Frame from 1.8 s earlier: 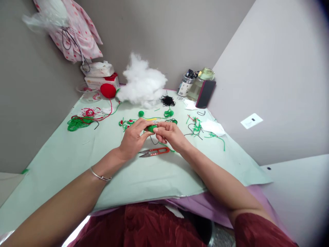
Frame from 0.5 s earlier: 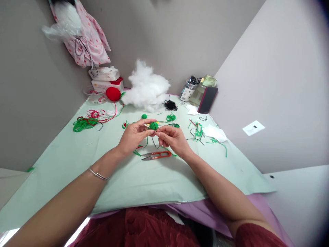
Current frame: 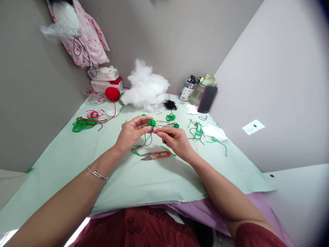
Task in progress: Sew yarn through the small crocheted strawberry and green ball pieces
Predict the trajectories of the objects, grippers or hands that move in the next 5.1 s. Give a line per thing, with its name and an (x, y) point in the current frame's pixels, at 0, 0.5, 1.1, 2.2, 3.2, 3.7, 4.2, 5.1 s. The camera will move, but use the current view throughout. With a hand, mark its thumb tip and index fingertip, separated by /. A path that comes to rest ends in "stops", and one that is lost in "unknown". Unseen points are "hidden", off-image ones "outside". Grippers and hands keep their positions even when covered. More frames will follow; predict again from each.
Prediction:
green crocheted ball: (152, 123) (153, 125) (154, 126) (155, 132) (147, 127) (148, 127) (142, 128) (154, 133)
black yarn strand: (149, 141) (149, 140) (150, 140) (159, 143) (163, 134) (155, 135) (202, 114) (166, 151)
sewing needle: (154, 130) (154, 131) (155, 130) hidden hidden hidden hidden (158, 135)
left hand: (153, 128)/(153, 120) (155, 130)/(154, 122) (156, 129)/(154, 126) (156, 137)/(159, 130) (146, 132)/(151, 125) (148, 132)/(153, 125) (142, 134)/(147, 129) (154, 138)/(156, 132)
right hand: (157, 133)/(154, 134) (156, 133)/(154, 138) (155, 133)/(154, 138) (159, 132)/(159, 133) (197, 113)/(196, 109) (164, 129)/(164, 131) (252, 97)/(256, 105) (159, 135)/(159, 139)

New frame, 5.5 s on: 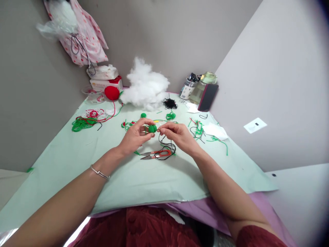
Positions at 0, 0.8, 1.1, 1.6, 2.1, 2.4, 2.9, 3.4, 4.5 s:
sewing needle: (157, 130) (157, 129) (157, 129) (157, 130) (157, 129) (158, 128) (159, 127) (162, 126) hidden
left hand: (154, 135)/(155, 126) (153, 128)/(153, 121) (154, 130)/(153, 122) (154, 130)/(153, 124) (154, 130)/(153, 124) (156, 131)/(155, 125) (156, 131)/(157, 125) (158, 134)/(156, 130) (160, 135)/(158, 133)
right hand: (162, 130)/(159, 132) (159, 132)/(157, 134) (159, 133)/(158, 136) (159, 131)/(157, 134) (161, 131)/(156, 133) (159, 130)/(159, 134) (160, 128)/(159, 126) (164, 125)/(165, 126) (173, 117)/(176, 120)

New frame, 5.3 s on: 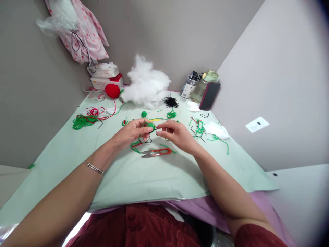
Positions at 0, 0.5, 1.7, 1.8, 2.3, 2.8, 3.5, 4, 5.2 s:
green crocheted ball: (151, 127) (148, 129) (152, 128) (151, 128) (151, 129) (152, 129) (157, 127) (156, 129) (156, 132)
black yarn strand: (148, 139) (192, 117) (164, 145) (164, 145) (164, 145) (164, 145) (165, 144) (164, 143) (166, 145)
left hand: (154, 130)/(153, 129) (153, 134)/(151, 131) (153, 131)/(156, 126) (153, 131)/(155, 127) (154, 135)/(155, 128) (156, 134)/(154, 127) (151, 122)/(146, 131) (135, 103)/(134, 119) (159, 134)/(158, 128)
right hand: (158, 132)/(157, 130) (231, 99)/(233, 106) (168, 129)/(162, 132) (168, 130)/(162, 133) (167, 131)/(163, 135) (161, 131)/(161, 135) (165, 127)/(164, 130) (165, 127)/(163, 130) (165, 127)/(161, 126)

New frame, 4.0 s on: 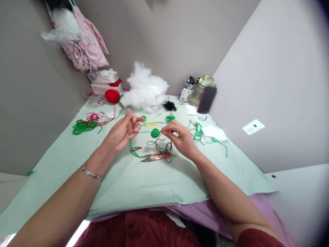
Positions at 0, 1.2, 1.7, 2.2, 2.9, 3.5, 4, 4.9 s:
green crocheted ball: (155, 133) (156, 136) (154, 133) (147, 128) (119, 110) (142, 122) (140, 119) (148, 123)
black yarn strand: (163, 147) (165, 149) (161, 149) (153, 135) (165, 124) (150, 134) (153, 144) (153, 144)
left hand: (134, 109)/(134, 124) (158, 138)/(157, 132) (158, 137)/(154, 132) (152, 132)/(145, 128) (123, 111)/(113, 110) (145, 126)/(139, 120) (143, 123)/(136, 118) (152, 128)/(150, 117)
right hand: (164, 131)/(162, 134) (164, 131)/(161, 130) (162, 137)/(155, 138) (156, 153)/(148, 157) (214, 105)/(214, 110) (157, 135)/(159, 138) (155, 165)/(158, 165) (165, 128)/(166, 131)

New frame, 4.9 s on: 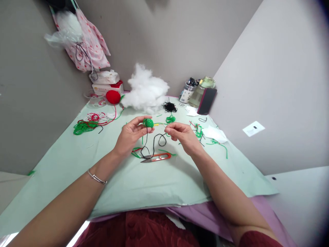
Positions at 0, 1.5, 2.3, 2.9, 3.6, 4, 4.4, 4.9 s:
green crocheted ball: (149, 123) (152, 126) (153, 127) (154, 129) (155, 132) (155, 134) (155, 139) (142, 128)
black yarn strand: (153, 145) (150, 149) (150, 149) (150, 148) (150, 149) (151, 148) (162, 141) (187, 119)
sewing needle: (163, 129) (155, 134) (156, 134) (157, 134) (159, 134) (160, 133) (165, 124) (165, 124)
left hand: (152, 128)/(151, 118) (154, 127)/(151, 124) (154, 128)/(150, 125) (156, 131)/(153, 126) (157, 135)/(155, 130) (159, 137)/(157, 133) (160, 143)/(160, 140) (145, 133)/(148, 128)
right hand: (165, 129)/(166, 132) (155, 137)/(157, 139) (157, 137)/(158, 139) (156, 135)/(159, 138) (159, 134)/(162, 134) (161, 133)/(162, 137) (169, 124)/(171, 128) (248, 105)/(250, 110)

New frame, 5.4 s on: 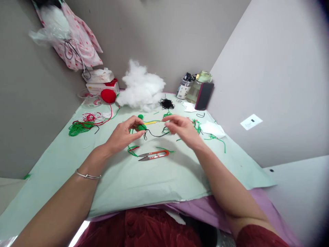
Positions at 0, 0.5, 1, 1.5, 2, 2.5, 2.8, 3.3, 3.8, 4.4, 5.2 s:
green crocheted ball: (142, 128) (145, 134) (143, 123) (148, 126) (152, 131) stops
black yarn strand: (156, 135) (167, 128) (170, 126) (156, 137) (154, 140) (154, 140) (154, 140) (154, 143) stops
sewing needle: (160, 121) (172, 116) (183, 111) (160, 126) (158, 129) (156, 132) (155, 133) hidden hidden hidden hidden
left hand: (145, 132)/(144, 127) (148, 138)/(150, 134) (143, 125)/(145, 119) (149, 129)/(147, 123) (154, 135)/(151, 128) (151, 128)/(151, 124) (151, 129)/(152, 124) (154, 131)/(150, 129) (151, 128)/(152, 125) (155, 134)/(153, 128) (154, 132)/(153, 127)
right hand: (164, 123)/(163, 122) (179, 115)/(179, 120) (183, 111)/(182, 110) (161, 126)/(162, 130) (156, 132)/(159, 136) (152, 135)/(158, 134) (154, 134)/(156, 138) (154, 133)/(160, 136) (152, 135)/(156, 136) (157, 135)/(158, 137) (154, 135)/(154, 139)

